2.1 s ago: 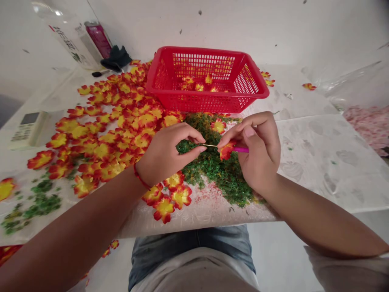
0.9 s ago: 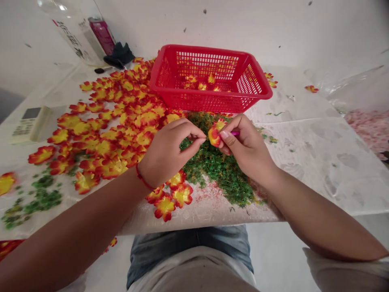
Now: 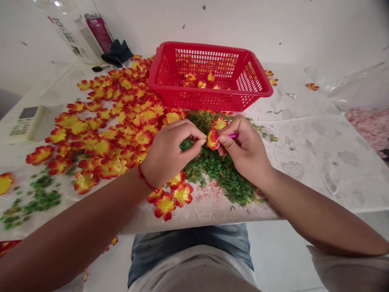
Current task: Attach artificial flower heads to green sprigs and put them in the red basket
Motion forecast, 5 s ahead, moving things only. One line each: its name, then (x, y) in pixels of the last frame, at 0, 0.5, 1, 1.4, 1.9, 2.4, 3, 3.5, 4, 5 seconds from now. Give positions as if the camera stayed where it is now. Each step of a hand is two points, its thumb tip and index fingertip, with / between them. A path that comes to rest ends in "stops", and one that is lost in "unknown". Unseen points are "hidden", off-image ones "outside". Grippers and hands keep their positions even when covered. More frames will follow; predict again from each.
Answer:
pink-handled needle tool: (231, 136) (231, 137) (222, 133) (221, 141) (225, 137) (230, 134) (243, 125) (244, 128) (236, 137) (238, 139)
red and yellow flower head: (213, 140) (211, 136) (212, 134) (211, 137) (211, 141) (194, 122) hidden hidden hidden hidden
left hand: (201, 138)/(203, 144) (200, 135)/(204, 139) (201, 134)/(205, 138) (202, 138)/(204, 142) (202, 141)/(204, 146) (194, 124)/(193, 124) (200, 102)/(205, 99) (198, 141)/(196, 144) (197, 138)/(202, 129) (197, 139)/(202, 132)
right hand: (215, 135)/(225, 139) (217, 137)/(223, 138) (216, 137)/(217, 135) (215, 138)/(218, 142) (216, 143)/(217, 148) (224, 134)/(226, 136) (248, 119)/(247, 126) (246, 119)/(248, 127) (238, 134)/(242, 138) (232, 139)/(238, 139)

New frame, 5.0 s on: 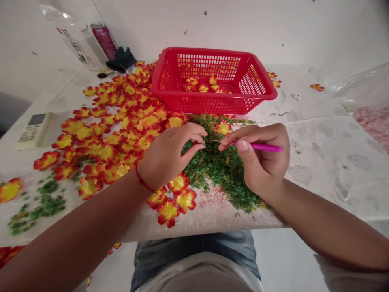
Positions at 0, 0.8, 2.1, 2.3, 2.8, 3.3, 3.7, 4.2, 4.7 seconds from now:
pink-handled needle tool: (243, 145) (243, 151) (232, 150) (233, 152) (232, 154) (233, 147) (234, 145) (235, 150) (236, 150)
red and yellow flower head: hidden hidden (184, 121) (196, 134) (203, 140) (222, 146) (225, 148) (225, 153) (227, 152)
left hand: (200, 144)/(205, 136) (201, 144)/(205, 138) (179, 125)/(180, 105) (191, 130)/(186, 111) (197, 135)/(192, 120) (186, 140)/(198, 130) (169, 131)/(175, 113) (168, 130)/(174, 114) (168, 127)/(173, 114)
right hand: (237, 146)/(243, 145) (232, 152)/(236, 152) (233, 143)/(232, 149) (229, 151)/(232, 151) (224, 153)/(225, 150) (234, 142)/(227, 140) (236, 136)/(234, 139) (231, 142)/(232, 143) (232, 143)/(233, 144)

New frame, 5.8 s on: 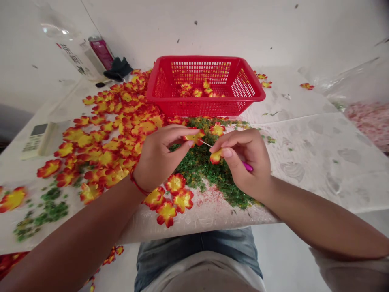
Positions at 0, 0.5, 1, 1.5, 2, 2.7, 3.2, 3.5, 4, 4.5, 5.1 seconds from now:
pink-handled needle tool: (226, 155) (225, 155) (223, 149) (233, 146) (231, 148) (228, 158) (224, 158) (227, 161) (225, 154) (221, 147) (222, 148)
red and yellow flower head: (216, 157) (211, 155) (216, 149) (226, 147) (223, 149) (219, 160) (215, 160) (212, 162) (209, 152) (206, 147) (207, 149)
red and yellow petal layer: (195, 137) (199, 143) (215, 147) (224, 146) (222, 148) (218, 159) (214, 159) (211, 161) (208, 152) (205, 147) (206, 149)
left hand: (192, 141)/(200, 133) (195, 145)/(207, 139) (193, 147)/(207, 131) (183, 149)/(189, 149) (194, 153)/(195, 155) (193, 148)/(193, 151) (194, 149)/(196, 153) (201, 155)/(203, 159) (196, 149)/(193, 153) (195, 147)/(186, 152) (195, 149)/(185, 159)
right hand: (222, 153)/(223, 151) (213, 153)/(214, 146) (224, 143)/(220, 138) (234, 132)/(237, 132) (231, 134)/(233, 133) (222, 146)/(228, 139) (217, 147)/(223, 139) (215, 152)/(217, 145) (213, 151)/(225, 152) (211, 147)/(218, 147) (210, 149)/(217, 151)

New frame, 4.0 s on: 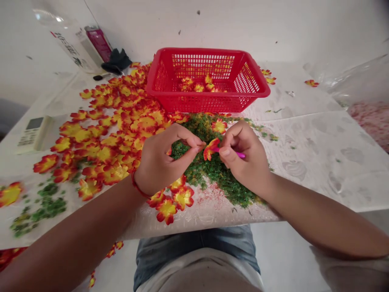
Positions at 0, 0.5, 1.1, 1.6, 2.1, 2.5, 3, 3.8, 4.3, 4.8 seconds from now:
pink-handled needle tool: (227, 152) (224, 143) (225, 144) (222, 146) (230, 132) (234, 132) (227, 136) (235, 150) (232, 155) (221, 152)
left hand: (198, 145)/(194, 149) (196, 144)/(187, 149) (196, 145)/(186, 156) (203, 149)/(203, 140) unknown
right hand: (216, 148)/(228, 149) (213, 144)/(220, 144) (212, 146)/(219, 148) (207, 148)/(214, 149) (232, 130)/(236, 136) (224, 132)/(220, 132) (221, 133)/(222, 139) (225, 149)/(237, 149) (222, 157)/(232, 156) (210, 155)/(215, 147)

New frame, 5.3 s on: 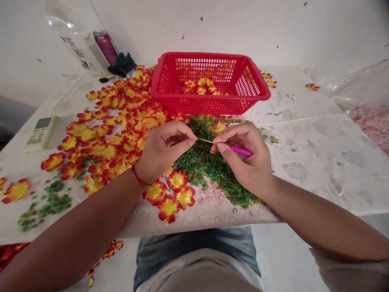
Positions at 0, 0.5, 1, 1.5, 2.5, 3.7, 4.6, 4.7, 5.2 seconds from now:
pink-handled needle tool: (229, 147) (235, 140) (234, 141) (231, 149) (225, 150) (232, 147) (230, 146) (230, 146) (231, 151)
red and yellow flower head: hidden (183, 120) (190, 125) (195, 140) (197, 143) (211, 147) (209, 144) (209, 145) (211, 149)
red and yellow petal layer: hidden hidden hidden (196, 127) (203, 128) (189, 129) (198, 134) (198, 135) (208, 150)
left hand: (196, 141)/(194, 142) (191, 139)/(191, 131) (185, 128)/(193, 128) (190, 136)/(192, 131) (196, 143)/(201, 140) (192, 129)/(178, 126) (195, 137)/(186, 130) (194, 138)/(191, 133) (202, 149)/(200, 140)
right hand: (217, 146)/(223, 142) (223, 133)/(230, 135) (223, 139)/(229, 137) (219, 148)/(224, 143) (214, 149)/(218, 145) (220, 145)/(231, 130) (219, 144)/(229, 131) (218, 145)/(229, 131) (216, 149)/(224, 133)

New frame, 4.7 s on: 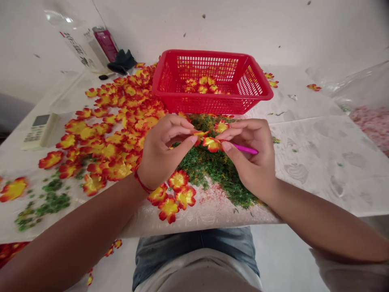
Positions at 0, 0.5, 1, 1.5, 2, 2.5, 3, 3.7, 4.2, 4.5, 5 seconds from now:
pink-handled needle tool: (233, 146) (234, 151) (228, 156) (236, 139) (235, 141) (236, 142) (238, 147) (239, 146) (238, 149) (239, 149) (222, 146)
red and yellow flower head: (211, 144) (213, 149) (214, 152) (225, 140) (223, 141) (225, 144) (227, 147) (227, 147) (225, 149) (223, 151) (209, 143)
red and yellow petal layer: (200, 135) (210, 150) (213, 152) (223, 140) (222, 141) (224, 144) (226, 147) (226, 147) (224, 149) (222, 151) (208, 143)
left hand: (196, 137)/(193, 133) (204, 148)/(202, 139) (208, 153)/(205, 150) (200, 148)/(201, 149) (203, 152)/(203, 153) (203, 142)/(202, 143) (203, 140)/(203, 134) (207, 142)/(207, 131) (204, 144)/(208, 138) (206, 148)/(206, 146) (198, 143)/(201, 147)
right hand: (221, 145)/(233, 131) (219, 149)/(227, 133) (213, 155)/(208, 139) (232, 133)/(230, 127) (229, 135)/(228, 129) (231, 137)/(232, 129) (233, 142)/(234, 133) (234, 141)/(234, 134) (231, 144)/(232, 136) (228, 144)/(227, 136) (213, 144)/(225, 147)

